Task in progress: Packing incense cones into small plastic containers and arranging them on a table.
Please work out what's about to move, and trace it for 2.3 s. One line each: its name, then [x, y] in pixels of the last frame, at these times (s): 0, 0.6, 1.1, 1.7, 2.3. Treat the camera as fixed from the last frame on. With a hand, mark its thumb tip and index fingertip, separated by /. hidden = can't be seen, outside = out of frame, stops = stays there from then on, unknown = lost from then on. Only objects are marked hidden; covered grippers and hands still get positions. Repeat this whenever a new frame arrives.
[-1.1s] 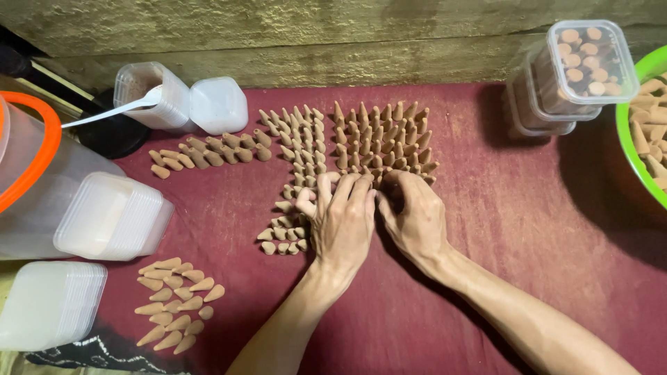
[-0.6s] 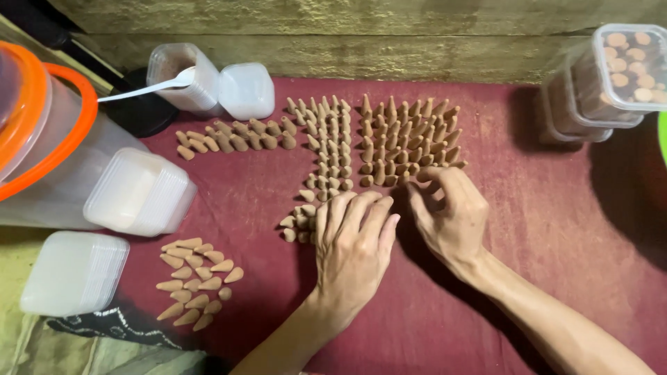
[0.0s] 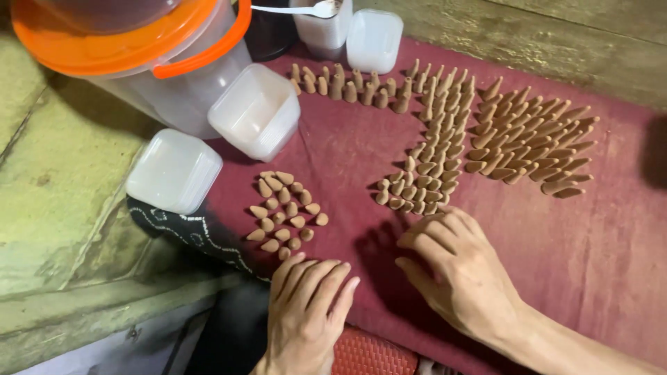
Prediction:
brown incense cone: [321, 219] [319, 218] [328, 227] [494, 230] hidden
brown incense cone: [285, 253] [282, 253] [289, 260] [425, 271] [526, 211]
left hand: [355, 278]/[348, 269] [286, 258]/[271, 249] [290, 256]/[283, 255] [436, 273]/[430, 269] [533, 218]/[534, 208]
right hand: [395, 261]/[399, 243] [324, 237]/[318, 211] [324, 231]/[325, 220] [491, 240]/[504, 229] [539, 201]/[547, 190]

